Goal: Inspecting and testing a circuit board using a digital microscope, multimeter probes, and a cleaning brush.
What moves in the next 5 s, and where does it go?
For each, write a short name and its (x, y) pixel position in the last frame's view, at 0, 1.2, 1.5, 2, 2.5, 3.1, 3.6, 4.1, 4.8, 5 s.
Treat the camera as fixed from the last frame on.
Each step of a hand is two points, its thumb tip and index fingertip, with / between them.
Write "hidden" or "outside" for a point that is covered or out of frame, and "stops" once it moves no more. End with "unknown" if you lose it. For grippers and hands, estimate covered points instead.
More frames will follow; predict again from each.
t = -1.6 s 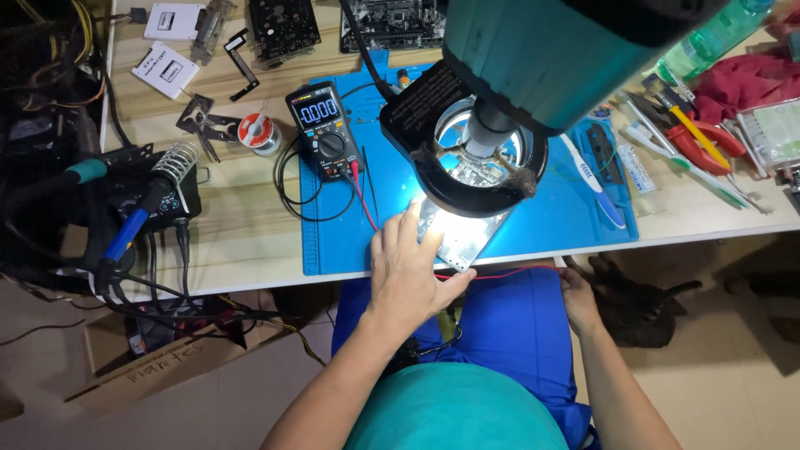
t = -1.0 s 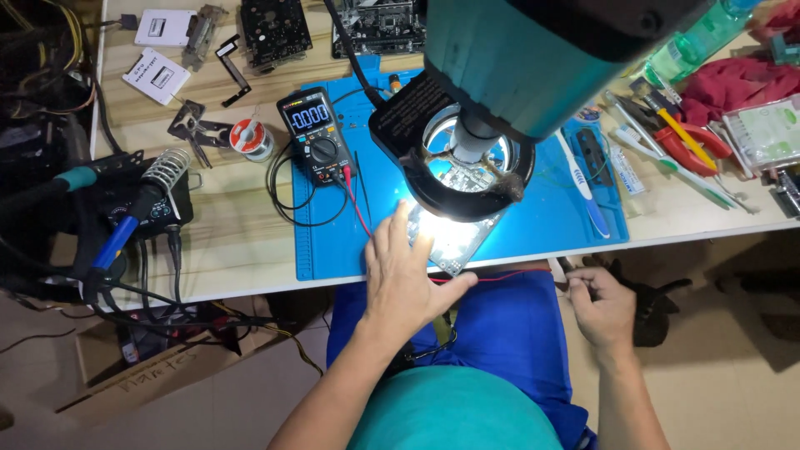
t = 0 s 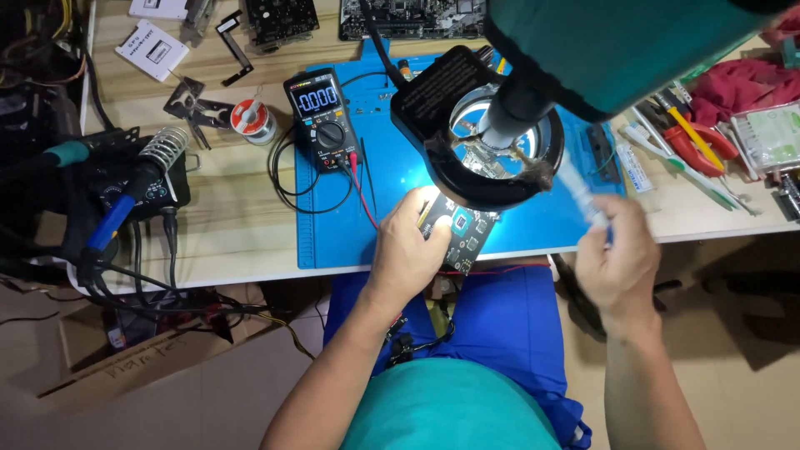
blue and white toothbrush: (581, 195) (513, 223) (519, 236) (502, 260) (484, 256) (510, 231) (574, 171) (580, 222) hidden hidden
teal digital microscope with ring light: (556, 69) (556, 69) (556, 69) (556, 69) (556, 69) (556, 69) (556, 69) (556, 69) (581, 51) (576, 54)
left hand: (436, 223)/(443, 199) (421, 216)/(432, 191) (420, 217)/(431, 189) (420, 217)/(431, 190) (419, 218)/(430, 196) (422, 212)/(428, 184) (446, 231)/(437, 184) (450, 231)/(438, 181) (435, 226)/(418, 184) (442, 227)/(424, 187)
right hand: (603, 227)/(598, 200) (527, 232)/(506, 217) (545, 253)/(525, 237) (527, 275)/(510, 257) (507, 270)/(491, 247) (530, 253)/(514, 228) (591, 202)/(581, 170) (620, 173)/(640, 106) (502, 143)/(519, 98) (497, 144)/(517, 97)

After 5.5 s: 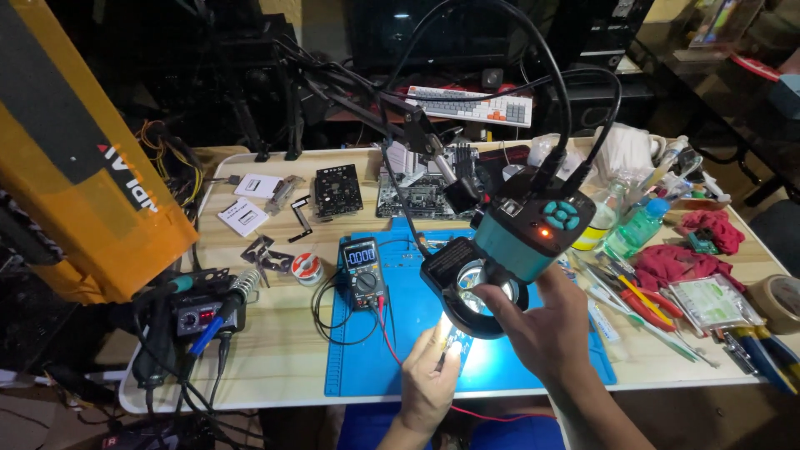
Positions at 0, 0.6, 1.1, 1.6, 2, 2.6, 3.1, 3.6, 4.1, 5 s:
right hand: (481, 287)/(499, 264) (472, 290)/(495, 264) (475, 292)/(493, 270) (492, 294)/(500, 271) (480, 291)/(497, 263) (489, 291)/(497, 269) (492, 291)/(495, 277) stops

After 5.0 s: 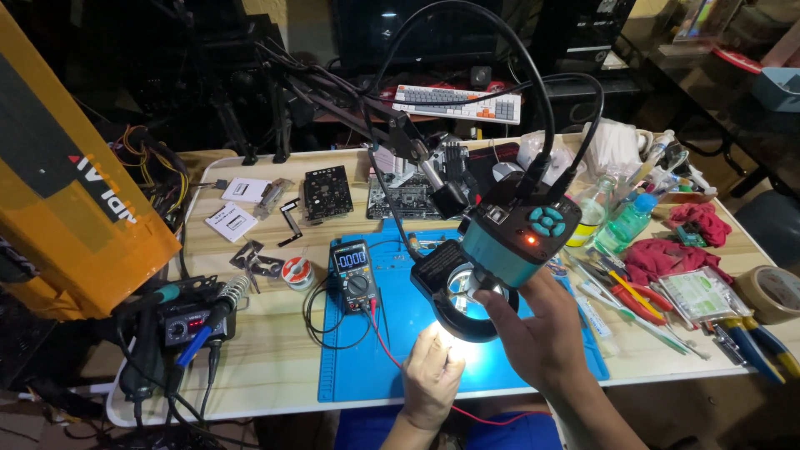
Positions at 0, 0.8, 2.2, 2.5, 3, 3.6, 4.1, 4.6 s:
small black circuit board: (449, 342) (448, 341) (449, 345) (458, 350) (463, 350) (475, 359) (468, 356) (470, 353)
blue and white toothbrush: hidden hidden (575, 309) (520, 336) (573, 292) (581, 322) stops
left hand: (444, 348)/(442, 329) (438, 352)/(441, 317) (470, 380)/(418, 314) (473, 373)/(420, 314) (454, 389)/(425, 321) (454, 405)/(444, 339) (457, 392)/(442, 334) (450, 392)/(441, 330)
right hand: (484, 294)/(484, 280) (482, 293)/(487, 277) (521, 313)/(514, 302) (515, 337)/(518, 327) (561, 296)/(569, 283) (470, 296)/(490, 291) (496, 310)/(509, 318) (504, 309)/(518, 329)

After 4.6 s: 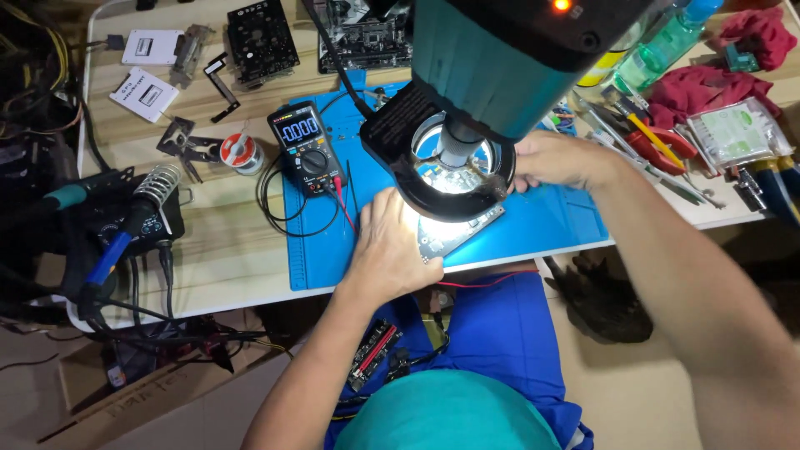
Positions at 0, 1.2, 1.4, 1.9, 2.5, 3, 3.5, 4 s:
small black circuit board: (455, 222) (449, 218) (442, 221) (439, 223) (442, 225) (446, 225) (453, 228) (454, 229)
teal digital microscope with ring light: (490, 72) (490, 72) (490, 72) (490, 72) (514, 81) (506, 80) (497, 82) (494, 84)
left hand: (433, 265)/(420, 200) (427, 258)/(417, 192) (435, 253)/(418, 185) (449, 258)/(401, 177) (455, 262)/(408, 201) (452, 255)/(409, 194) (461, 264)/(410, 210) (459, 266)/(412, 220)
right hand: (494, 170)/(510, 191) (493, 135)/(502, 136) (504, 99)/(502, 84) (552, 131)/(533, 47) (473, 156)/(484, 109) (459, 169)/(475, 108) (453, 166)/(471, 119) (452, 167)/(470, 112)

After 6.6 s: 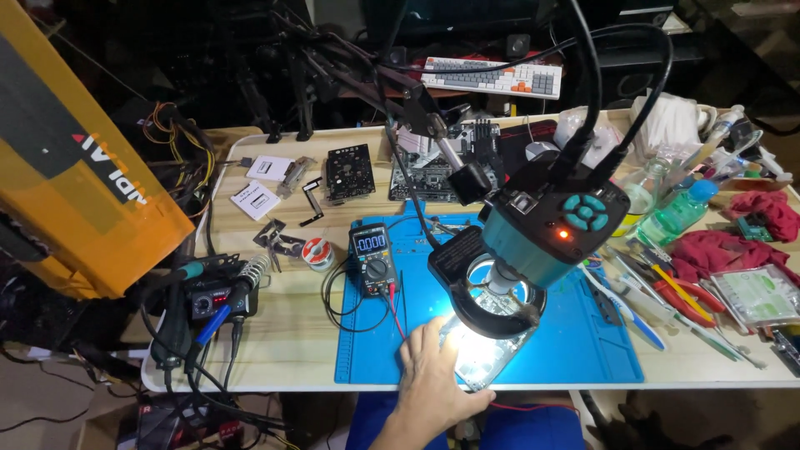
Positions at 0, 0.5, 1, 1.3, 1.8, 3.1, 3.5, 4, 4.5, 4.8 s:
red multimeter probe: hidden hidden outside outside (623, 430) (526, 355) (525, 355) (524, 356) outside outside
left hand: (493, 397)/(458, 354) (494, 399)/(457, 350) (500, 397)/(458, 339) (463, 375)/(447, 345) (420, 361)/(416, 353) (364, 280)/(360, 268) (379, 275)/(380, 266) (405, 337)/(404, 339) outside/(395, 442) outside

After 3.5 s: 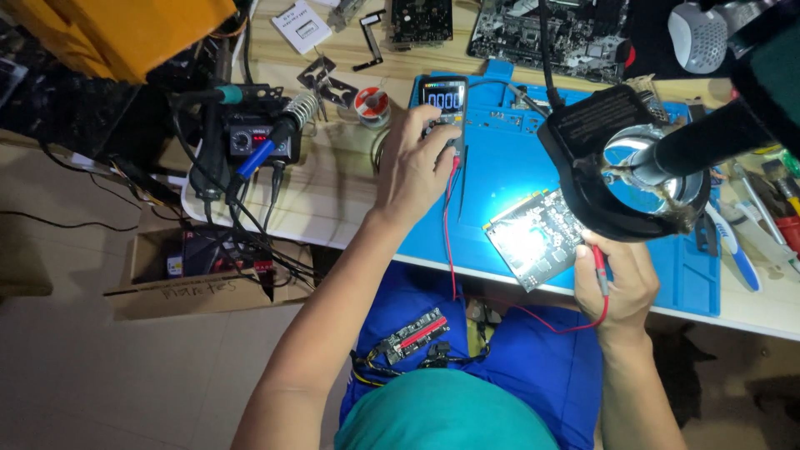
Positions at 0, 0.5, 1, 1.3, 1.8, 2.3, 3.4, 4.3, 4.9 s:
small black circuit board: (540, 238) (540, 238) (540, 238) (540, 238) (540, 238) (544, 235) (557, 256) (563, 259) (544, 241)
red multimeter probe: (600, 266) (599, 267) (630, 373) (603, 372) hidden hidden hidden hidden hidden
red and black riser card with cables: (416, 335) (416, 335) (428, 323) (425, 332) (447, 263) (491, 255) (511, 236) (523, 233) (515, 202)
left hand: (448, 144)/(453, 132) (464, 219)/(463, 221) (434, 348)/(420, 314) (432, 360)/(415, 337) (466, 258)/(468, 261) (519, 249)/(504, 225) (516, 207)/(519, 221) (523, 230)/(525, 202) (512, 199)/(513, 188)
right hand: (587, 245)/(587, 233) (584, 244)/(585, 232) (618, 363)/(621, 358) (616, 399)/(602, 368) (580, 310)/(582, 280) (596, 261)/(573, 247) (588, 245)/(583, 233) (590, 242)/(580, 226) (633, 306)/(616, 304)

